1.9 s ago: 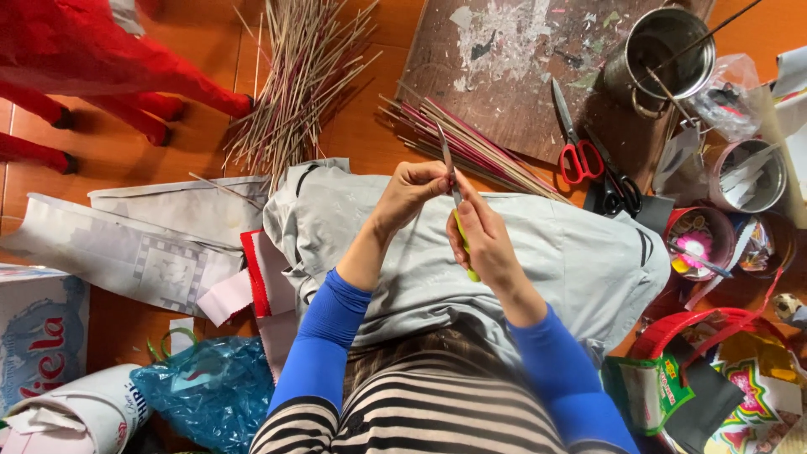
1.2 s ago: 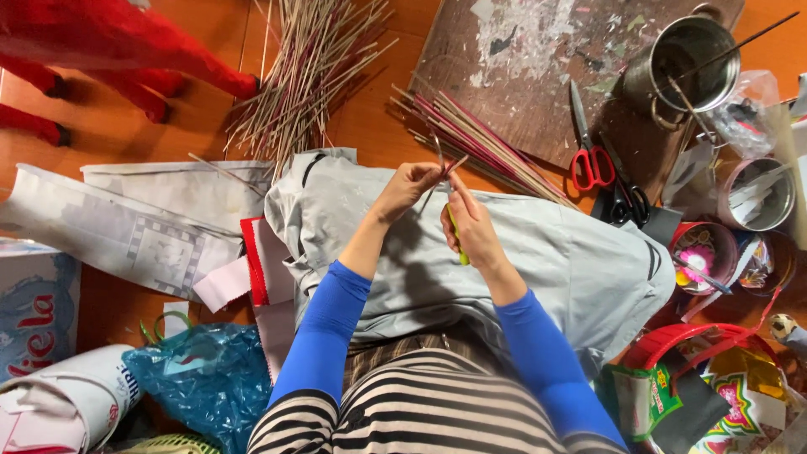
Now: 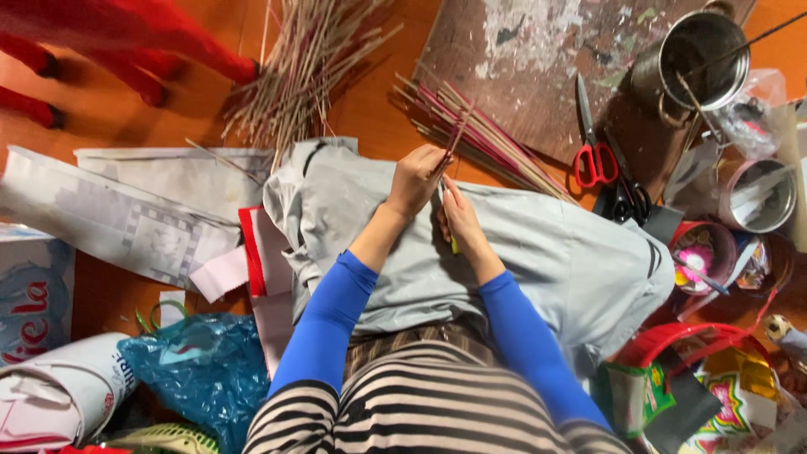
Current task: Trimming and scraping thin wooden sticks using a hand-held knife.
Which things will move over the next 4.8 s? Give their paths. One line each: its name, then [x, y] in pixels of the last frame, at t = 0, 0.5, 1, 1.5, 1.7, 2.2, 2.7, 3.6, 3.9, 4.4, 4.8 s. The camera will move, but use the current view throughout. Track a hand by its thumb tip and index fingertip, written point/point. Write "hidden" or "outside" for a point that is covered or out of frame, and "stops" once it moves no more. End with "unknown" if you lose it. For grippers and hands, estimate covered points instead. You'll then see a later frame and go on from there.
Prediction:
knife with yellow-green handle: [445, 199] [459, 193] [527, 154] [524, 144] [505, 160] [512, 171] [472, 215] [488, 214] [497, 213] [497, 200] [480, 193]
thin wooden stick: hidden hidden hidden hidden [465, 141] [452, 151] [457, 180] [473, 188] [481, 189] [478, 174] [462, 171]
left hand: [447, 161]/[448, 154] [320, 70]/[321, 44] [369, 95]/[353, 66] [418, 149]/[419, 144] [426, 129]/[424, 114] [434, 156]/[445, 139] [455, 183]/[463, 167] [465, 195]/[484, 182] [476, 196]/[492, 184] [476, 179]/[483, 179] [465, 177]/[473, 170]
right hand: [445, 193]/[442, 174] [448, 191]/[447, 181] [526, 161]/[527, 155] [527, 145]/[526, 146] [498, 157]/[502, 154] [499, 173]/[495, 145] [477, 217]/[465, 171] [493, 217]/[481, 196] [503, 215]/[494, 201] [502, 199]/[488, 157] [481, 191]/[466, 166]

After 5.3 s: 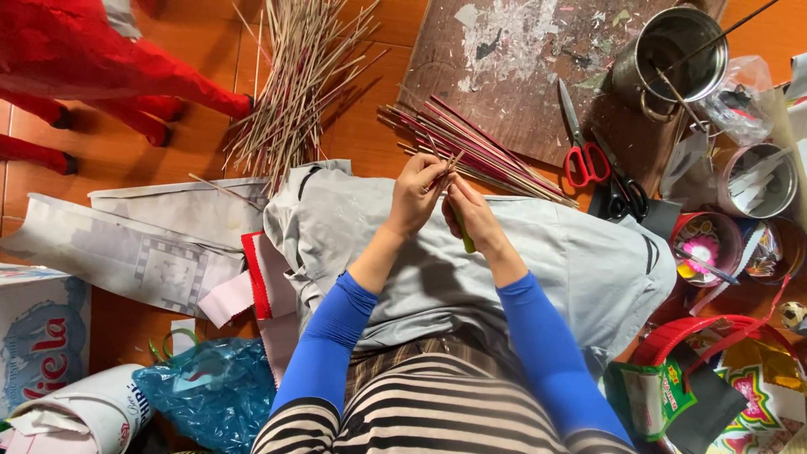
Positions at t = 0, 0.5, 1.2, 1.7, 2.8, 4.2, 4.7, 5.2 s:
knife with yellow-green handle: [455, 202] [448, 208] [524, 150] [531, 151] [465, 234] [475, 222] [464, 216] [461, 213]
thin red wooden stick: hidden hidden hidden [494, 127] [448, 195] [464, 200] [456, 188] [455, 191]
left hand: [454, 176]/[450, 164] [446, 179]/[447, 172] [299, 116]/[292, 92] [307, 129]/[281, 105] [448, 200]/[455, 186] [463, 205]/[467, 198] [452, 189]/[462, 190] [452, 191]/[461, 192]
right hand: [451, 185]/[438, 177] [444, 190]/[435, 181] [524, 166]/[528, 159] [534, 165]/[534, 158] [475, 230]/[446, 208] [481, 218]/[471, 212] [465, 219]/[456, 186] [462, 213]/[460, 183]

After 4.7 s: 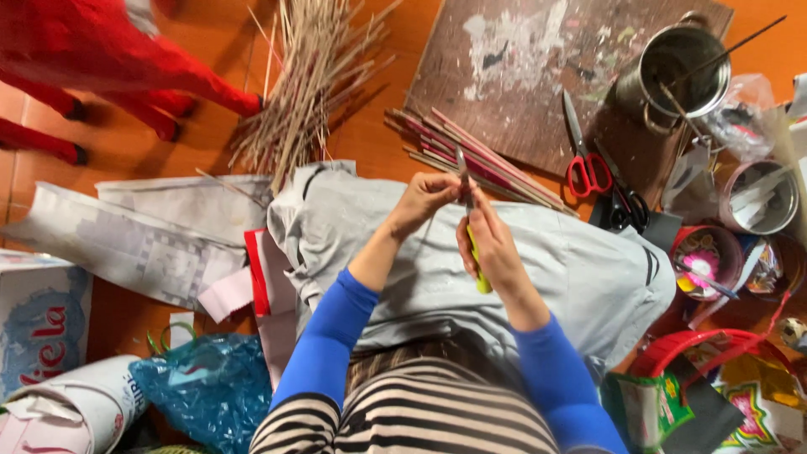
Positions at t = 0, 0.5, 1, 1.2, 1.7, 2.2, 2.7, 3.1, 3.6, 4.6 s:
knife with yellow-green handle: [470, 214] [467, 211] [467, 209] [459, 211] [460, 207] [458, 208] [458, 208] [467, 210] [500, 245] [497, 263]
thin red wooden stick: [462, 188] [461, 191] [461, 188] [455, 187] [456, 179] [452, 174] [455, 174] [460, 180] [553, 226] [566, 248]
left hand: [458, 189]/[468, 189] [457, 191]/[467, 192] [458, 188]/[465, 192] [449, 189]/[457, 194] [452, 182]/[460, 187] [453, 182]/[452, 167] [452, 179]/[453, 168] [445, 186]/[451, 173] [480, 220]/[479, 217] [462, 240]/[463, 238]
right hand: [471, 217]/[463, 185] [468, 211]/[466, 183] [466, 207]/[464, 179] [459, 204]/[453, 180] [458, 200]/[454, 177] [455, 197]/[448, 174] [455, 196]/[452, 175] [470, 201]/[463, 178] [510, 244]/[480, 226] [509, 259]/[473, 249]

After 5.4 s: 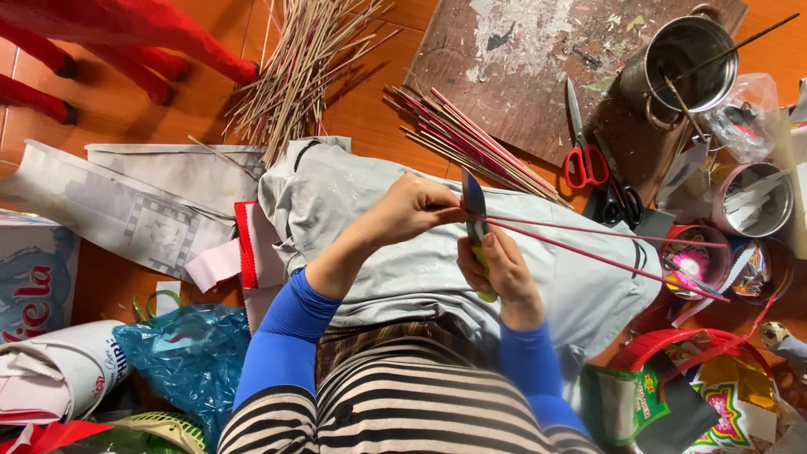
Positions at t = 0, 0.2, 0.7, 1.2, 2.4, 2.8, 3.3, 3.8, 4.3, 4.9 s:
knife with yellow-green handle: [477, 235] [477, 236] [472, 221] [470, 210] [442, 211] [433, 228] [455, 238] [488, 197] [517, 160] [457, 167]
thin red wooden stick: [580, 243] [584, 235] [506, 193] [520, 164] [459, 151] [406, 130] [346, 69] [313, 35] hidden hidden
left hand: [463, 215]/[463, 211] [461, 212]/[462, 209] [444, 197]/[443, 202] [421, 176]/[425, 175] [446, 176]/[450, 164] [393, 107]/[397, 119] [294, 108]/[291, 97] [299, 102]/[294, 85] [318, 97]/[317, 80] [414, 143]/[417, 123]
right hand: [488, 233]/[453, 225] [494, 228]/[460, 219] [489, 221]/[452, 216] [483, 204]/[448, 187] [441, 195]/[427, 169] [425, 201]/[420, 176] [448, 205]/[449, 186] [496, 181]/[499, 175] [512, 165]/[515, 157] [444, 179]/[451, 177]

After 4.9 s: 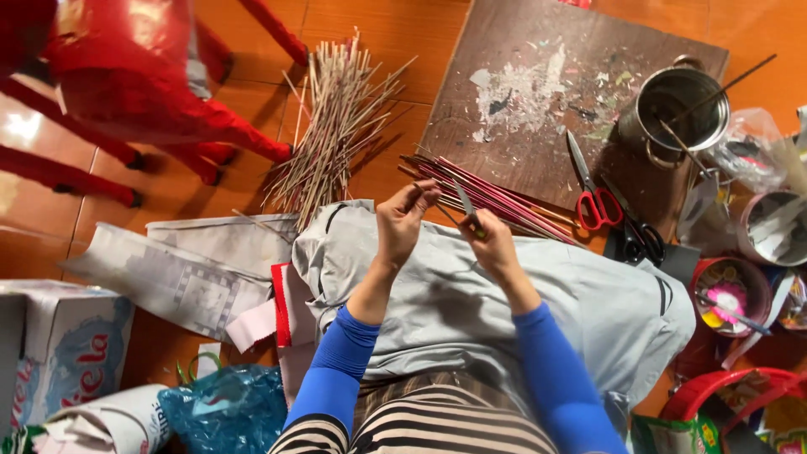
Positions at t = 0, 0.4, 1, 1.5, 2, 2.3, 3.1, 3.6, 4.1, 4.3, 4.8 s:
knife with yellow-green handle: [472, 216] [477, 262] [471, 269] [476, 269] [460, 258] [455, 261] [454, 264] [473, 266] stops
thin pale wooden stick: [441, 208] [453, 220] [454, 239] [463, 241] [451, 229] [439, 232] [439, 223] [522, 225] [536, 211] [540, 209] [553, 199]
left hand: [431, 196]/[432, 179] [446, 230]/[450, 212] [453, 245]/[460, 232] [463, 247]/[469, 236] [450, 236]/[457, 224] [431, 234]/[431, 215] [435, 226]/[435, 211] [448, 242]/[455, 240] [443, 230]/[450, 233] stops
right hand: [461, 228]/[467, 225] [488, 258]/[467, 226] [479, 273]/[460, 241] [482, 268]/[466, 242] [461, 255]/[456, 224] [455, 257]/[452, 229] [451, 249]/[448, 225] [477, 259]/[454, 238] [479, 252]/[465, 252] [475, 252]/[459, 253] [477, 252]/[468, 265]

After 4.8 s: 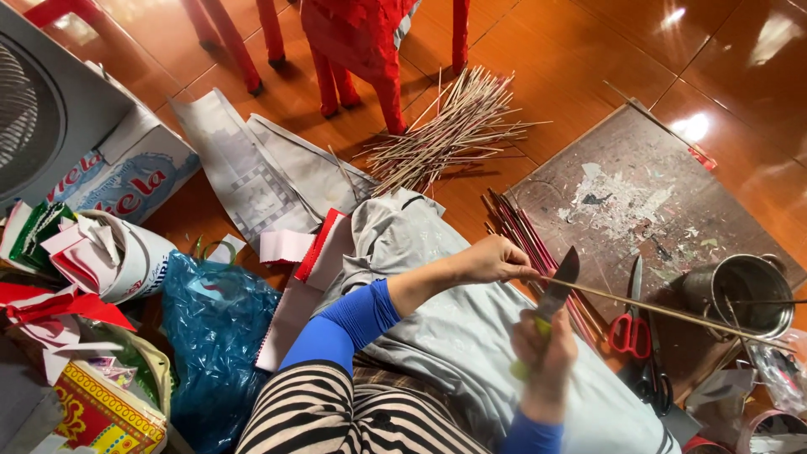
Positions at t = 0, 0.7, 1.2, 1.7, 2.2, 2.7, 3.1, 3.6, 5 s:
knife with yellow-green handle: [546, 313] [538, 309] [534, 307] [502, 314] [499, 317] [569, 321] [553, 315] hidden [545, 301]
thin pale wooden stick: [653, 309] [661, 302] [668, 303] [574, 262] [530, 250] [515, 273] [509, 303] hidden hidden
left hand: [535, 274]/[536, 280] [530, 275]/[525, 281] [523, 275]/[518, 286] [534, 272]/[544, 253] [519, 267]/[524, 260] [509, 287]/[509, 296] [502, 316]/[498, 327] [445, 158]/[445, 159] [503, 231]/[508, 219]
right hand: [559, 309]/[541, 314] [555, 309]/[540, 280] [550, 306]/[533, 278] [511, 295]/[510, 275] [502, 293]/[515, 273] [551, 302]/[555, 292] [536, 299]/[537, 295] [640, 338]/[650, 329] [532, 302]/[535, 298]

